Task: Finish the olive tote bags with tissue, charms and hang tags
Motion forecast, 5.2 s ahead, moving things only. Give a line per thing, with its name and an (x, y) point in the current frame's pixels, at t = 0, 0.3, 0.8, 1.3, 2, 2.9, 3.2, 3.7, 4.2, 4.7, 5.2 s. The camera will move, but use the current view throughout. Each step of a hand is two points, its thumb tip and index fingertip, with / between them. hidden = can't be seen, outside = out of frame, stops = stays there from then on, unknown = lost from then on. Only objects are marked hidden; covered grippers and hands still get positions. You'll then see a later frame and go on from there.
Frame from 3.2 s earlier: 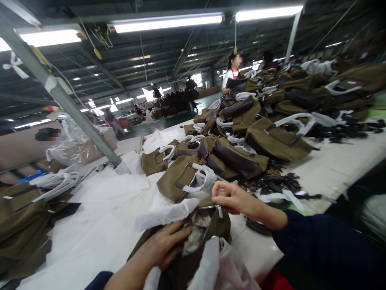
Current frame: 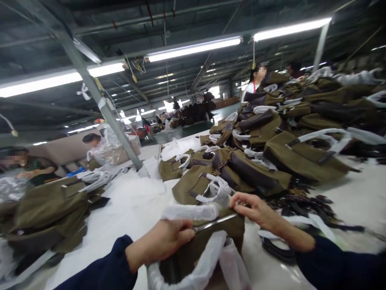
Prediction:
olive tote bag with white-wrapped handles: (199, 251) (191, 249) (185, 250) (172, 259) (146, 279) (177, 260) (174, 265) (172, 267) (171, 270) (171, 269) (178, 267)
left hand: (193, 233)/(190, 243) (156, 237)/(146, 246) (136, 261)/(136, 247) (160, 216)/(157, 219) (127, 216)/(132, 212) (147, 230)/(143, 222) (145, 237)/(143, 236) (142, 235)/(143, 229) (142, 228)/(143, 234) (154, 227)/(155, 231) (146, 217)/(145, 214)
right hand: (232, 207)/(231, 210) (226, 203)/(227, 207) (217, 200)/(216, 199) (209, 197)/(207, 197) (145, 250)/(150, 240) (188, 232)/(192, 219) (182, 227)/(183, 216) (183, 230)/(180, 224) (183, 216)/(180, 221) (182, 216)/(190, 220) (181, 199)/(182, 197)

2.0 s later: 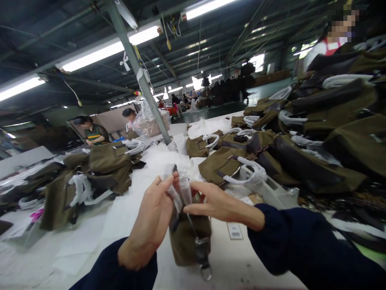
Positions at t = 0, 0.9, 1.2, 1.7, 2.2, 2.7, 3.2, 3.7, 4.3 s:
olive tote bag with white-wrapped handles: (190, 228) (217, 223) (214, 226) (212, 227) (211, 229) (212, 228) (215, 229) (215, 226) (207, 226)
left hand: (175, 175)/(178, 173) (187, 192)/(183, 185) (185, 197)/(184, 196) (184, 195)/(184, 190) (184, 189)/(184, 194) (197, 191)/(195, 194) (185, 182)/(184, 179) (201, 179)/(204, 169) (201, 196)/(203, 191)
right hand: (187, 207)/(189, 200) (230, 204)/(234, 193) (223, 198)/(224, 188) (223, 200)/(220, 195) (225, 188)/(219, 192) (223, 188)/(230, 194) (220, 173)/(220, 172) (211, 185)/(211, 182) (210, 179)/(210, 177)

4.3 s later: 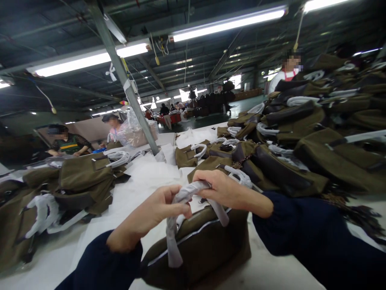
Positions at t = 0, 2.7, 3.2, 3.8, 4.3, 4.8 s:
olive tote bag with white-wrapped handles: (198, 246) hidden hidden (186, 212) (179, 231) (174, 231)
white serrated tie strip: hidden hidden (181, 198) (211, 180) (199, 205) (180, 206)
right hand: (199, 191)/(199, 190) (187, 195)/(186, 199) (187, 196)/(188, 201) (228, 182)/(229, 185) (220, 205)/(222, 211) (197, 214)/(194, 215)

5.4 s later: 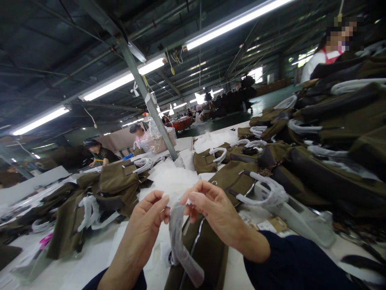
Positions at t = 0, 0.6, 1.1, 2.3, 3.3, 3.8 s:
olive tote bag with white-wrapped handles: (198, 254) (203, 259) (204, 261) (195, 264) (191, 269) (189, 271)
white serrated tie strip: (176, 201) (187, 207) (188, 209) (193, 205) hidden hidden
left hand: (169, 197)/(168, 198) (184, 210)/(180, 216) (190, 213)/(183, 219) (184, 218)/(171, 197) unknown
right hand: (193, 196)/(192, 202) (193, 211)/(200, 220) (195, 216)/(203, 226) (189, 208)/(198, 220) unknown

